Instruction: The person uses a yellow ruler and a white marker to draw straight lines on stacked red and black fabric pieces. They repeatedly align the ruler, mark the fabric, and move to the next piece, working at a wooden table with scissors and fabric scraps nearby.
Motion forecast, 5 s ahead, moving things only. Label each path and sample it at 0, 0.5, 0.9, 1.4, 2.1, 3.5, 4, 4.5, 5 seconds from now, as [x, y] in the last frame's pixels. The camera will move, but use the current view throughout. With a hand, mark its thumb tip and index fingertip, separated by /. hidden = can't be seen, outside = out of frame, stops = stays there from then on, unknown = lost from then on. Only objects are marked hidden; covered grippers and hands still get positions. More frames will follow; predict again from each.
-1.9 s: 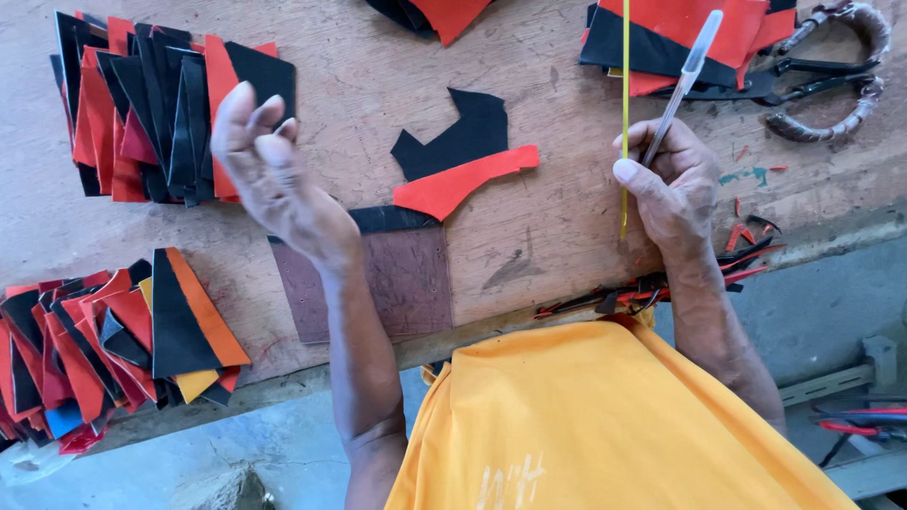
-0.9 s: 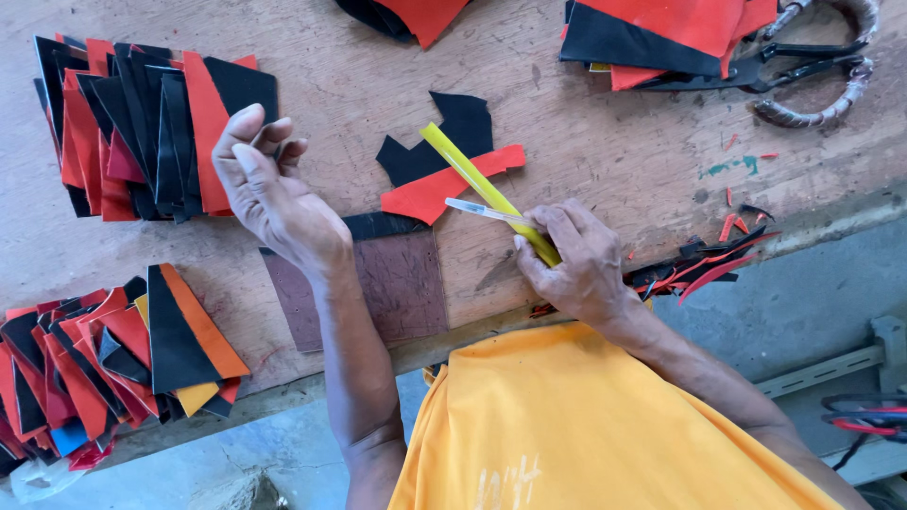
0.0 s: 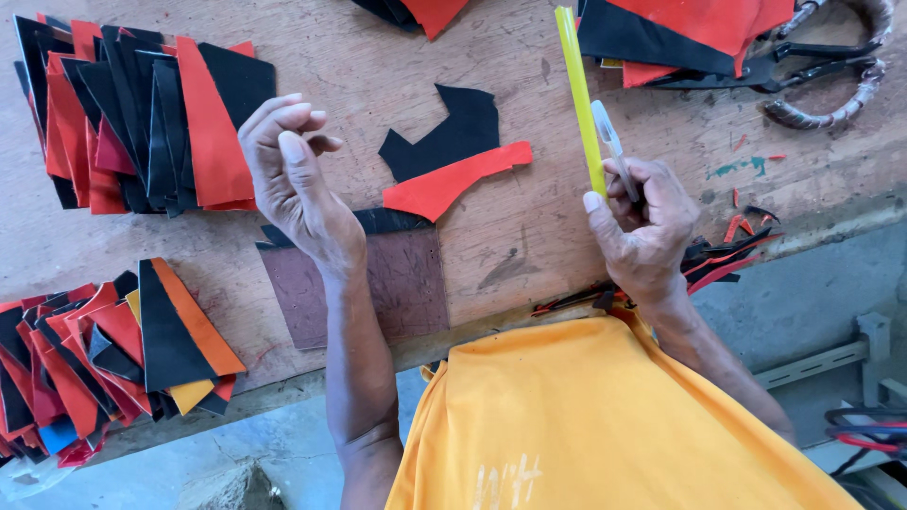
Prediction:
yellow ruler: [584, 113] [523, 159] [498, 171] [504, 165] [508, 165] [499, 174] stops
white marker pen: [616, 153] [537, 193] [502, 199] [507, 188] [506, 188] [628, 153] [586, 147] [577, 145] [579, 135]
left hand: [288, 140]/[306, 115] [402, 138]/[395, 119] [449, 166]/[450, 133] [460, 181]/[472, 128] [462, 179]/[482, 126] [487, 172]/[473, 116] [485, 170]/[469, 123] [483, 169]/[468, 124] [486, 170]/[473, 130]
right hand: [591, 192]/[611, 170] [545, 221]/[563, 200] [522, 228]/[537, 201] [527, 222]/[541, 201] [525, 221]/[538, 201] [549, 161]/[545, 156] [522, 163]/[526, 155] [520, 162]/[521, 157] [513, 144]/[516, 145]

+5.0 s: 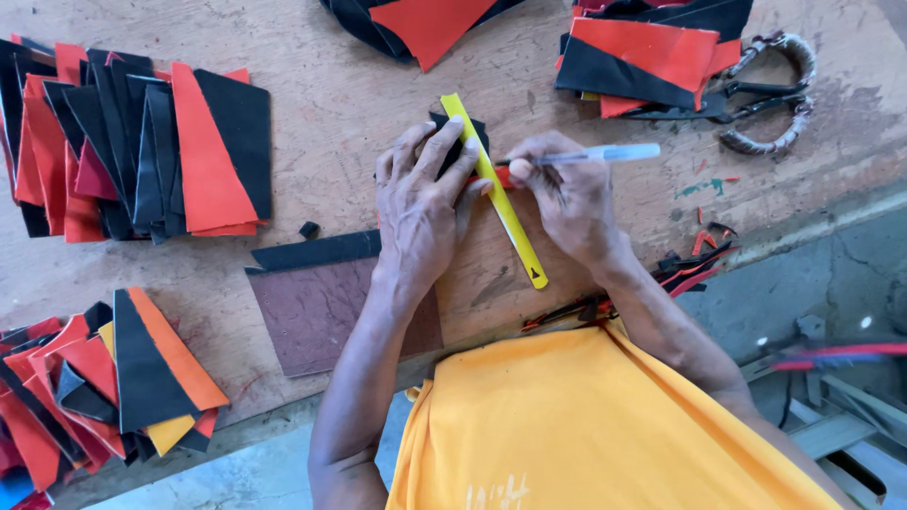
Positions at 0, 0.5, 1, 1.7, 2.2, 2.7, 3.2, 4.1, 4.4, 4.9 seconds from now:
yellow ruler: [495, 191] [494, 189] [496, 188] [559, 138] [575, 165] stops
white marker pen: [577, 157] [563, 137] [556, 110] [546, 131] [567, 123] [596, 108] [562, 152] [662, 211] [653, 206] [658, 236]
notched black and red fabric piece: [456, 169] [456, 169] [456, 169] [456, 169] [456, 169] [456, 169] [467, 165] [638, 65] [644, 45] [642, 9]
scissors with wrapped handles: [727, 103] [727, 103] [727, 103] [727, 103] [727, 103] [727, 103] [727, 103] [727, 103] [704, 110] [681, 119]
left hand: [486, 187]/[475, 148] [488, 186]/[476, 143] [487, 184]/[475, 141] [383, 126]/[371, 100] [314, 113]/[309, 98] [401, 124]/[367, 103] [476, 209]/[453, 160] [676, 75]/[698, 30] [649, 147]/[722, 79] [586, 99]/[609, 18]
right hand: [514, 163]/[516, 164] [502, 139]/[502, 139] [496, 121]/[497, 123] [548, 173]/[573, 160] [575, 148]/[591, 131] [605, 132]/[611, 131] [569, 158]/[586, 118] [698, 165]/[701, 145] [699, 170]/[703, 136] [683, 180]/[698, 155]

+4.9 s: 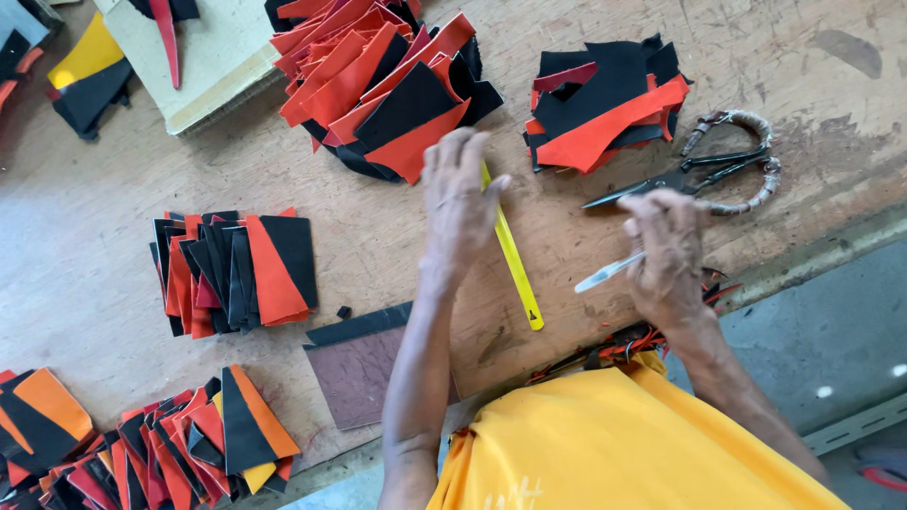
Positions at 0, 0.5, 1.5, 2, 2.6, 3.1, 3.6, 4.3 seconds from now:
yellow ruler: [509, 244] [487, 236] [506, 190] [509, 176] [506, 175] [500, 187] [505, 170] [517, 177]
white marker pen: [614, 269] [532, 326] [545, 298] [550, 289] [549, 288] [545, 295] [549, 288] [560, 284]
small tapered black and red fabric piece: [412, 120] [412, 120] [410, 140] [402, 224] [446, 259] [420, 217] [426, 256] [442, 259]
left hand: [512, 181]/[496, 131] [488, 194]/[447, 162] [379, 157]/[361, 147] [389, 200]/[383, 184] [440, 252]/[454, 240] [411, 186]/[412, 177] [391, 199]/[382, 168] [442, 255]/[419, 253]
right hand: [619, 219]/[618, 197] [519, 317]/[517, 258] [519, 268]/[520, 249] [523, 264]/[523, 249] [522, 262]/[523, 246] [520, 270]/[522, 254] [520, 265]/[521, 249] [526, 264]/[526, 248]

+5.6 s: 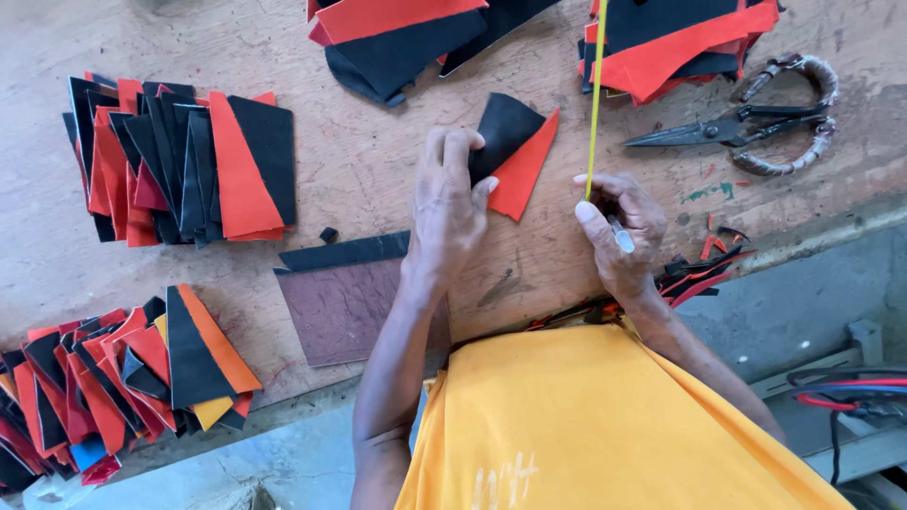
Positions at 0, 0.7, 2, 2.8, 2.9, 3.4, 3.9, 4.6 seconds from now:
yellow ruler: [595, 99] [518, 151] [516, 168] [516, 170] [515, 169] [513, 170] [506, 168] [504, 166]
white marker pen: [619, 234] [533, 264] [534, 281] [532, 283] [532, 283] [654, 179] [596, 151] [590, 148]
small tapered black and red fabric piece: [507, 153] [473, 159] stops
left hand: [491, 182]/[478, 144] [491, 170]/[476, 118] [497, 176]/[493, 122] [498, 174]/[491, 123] [498, 173]/[492, 124] [507, 169]/[489, 122] [506, 174]/[482, 125] [503, 176]/[481, 124]
right hand: [579, 206]/[583, 182] [545, 232]/[550, 189] [544, 243]/[547, 200] [544, 243]/[545, 202] [542, 244]/[545, 202] [583, 178]/[583, 172] [530, 162]/[535, 154] [528, 160]/[533, 154]

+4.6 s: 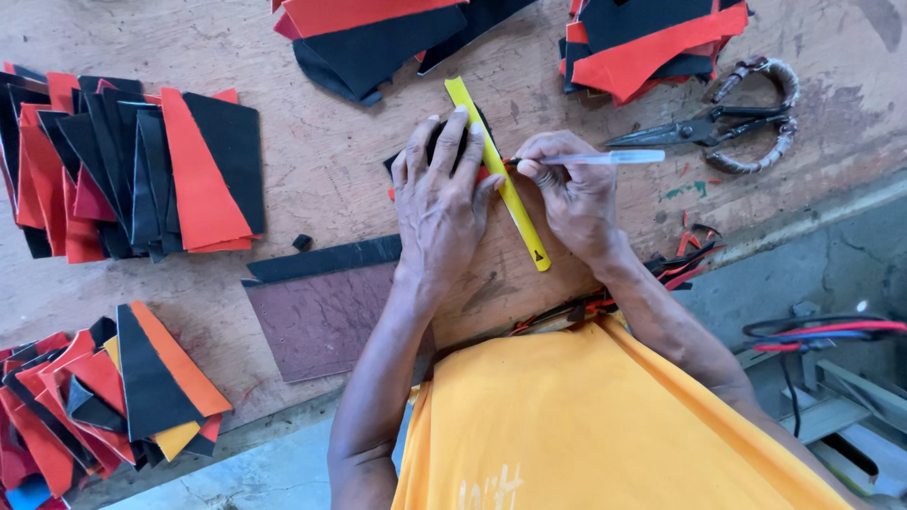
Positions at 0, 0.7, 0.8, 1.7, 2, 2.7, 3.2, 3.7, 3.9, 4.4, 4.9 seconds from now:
yellow ruler: [499, 174] [501, 175] [501, 175] [501, 178] [504, 172] [555, 176] [585, 152] [598, 133] [590, 140] [587, 141] [595, 132]
white marker pen: [587, 159] [580, 139] [575, 125] [555, 86] [513, 191] [585, 180] [598, 173] [609, 156] [604, 170] [598, 186] [600, 180]
small tapered black and red fabric piece: [453, 160] [453, 160] [453, 160] [453, 160] [453, 160] [453, 160] [468, 171] [463, 171] [463, 171] [463, 171] [493, 190]
left hand: [497, 183]/[476, 131] [500, 182]/[479, 130] [501, 182]/[478, 130] [501, 184]/[478, 132] [463, 164]/[451, 115] [396, 150]/[367, 115] [454, 179]/[434, 185] [388, 165]/[392, 177] [359, 161]/[353, 145] [454, 186]/[351, 110] [479, 186]/[429, 126]
right hand: [523, 168]/[530, 162] [513, 145]/[522, 140] [509, 138]/[517, 130] [491, 93]/[497, 93] [519, 227]/[542, 192] [586, 226]/[599, 205] [594, 215]/[599, 199] [597, 203]/[600, 187] [594, 202]/[596, 186] [593, 209]/[599, 190] [597, 200]/[605, 182]

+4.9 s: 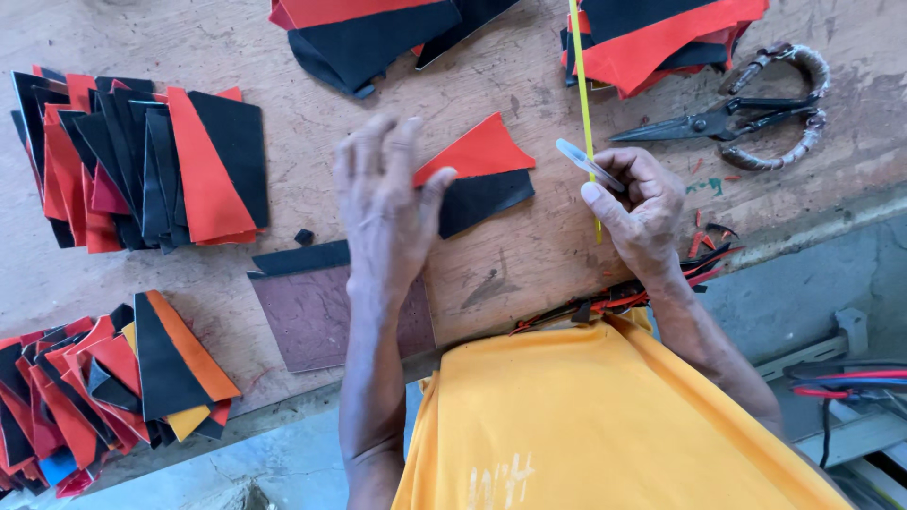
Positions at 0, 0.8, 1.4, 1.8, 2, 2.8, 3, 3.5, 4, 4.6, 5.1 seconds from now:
yellow ruler: [585, 116] [513, 183] [513, 181] [512, 180] [513, 180] [513, 181] [513, 180] [515, 185] [510, 185] [502, 184] [500, 186]
white marker pen: [591, 166] [509, 229] [507, 232] [506, 232] [506, 232] [506, 234] [506, 234] [512, 230] [614, 179] [597, 165] [583, 163]
left hand: [462, 173]/[408, 113] [484, 191]/[485, 143] unknown
right hand: [588, 187]/[597, 168] [532, 243]/[534, 196] [532, 242]/[535, 194] [528, 242]/[533, 194] [528, 242]/[533, 193] [530, 244]/[534, 195] [532, 243]/[534, 195] [534, 247]/[538, 202] [556, 188]/[556, 183] [533, 183]/[540, 174] [521, 172]/[528, 162]

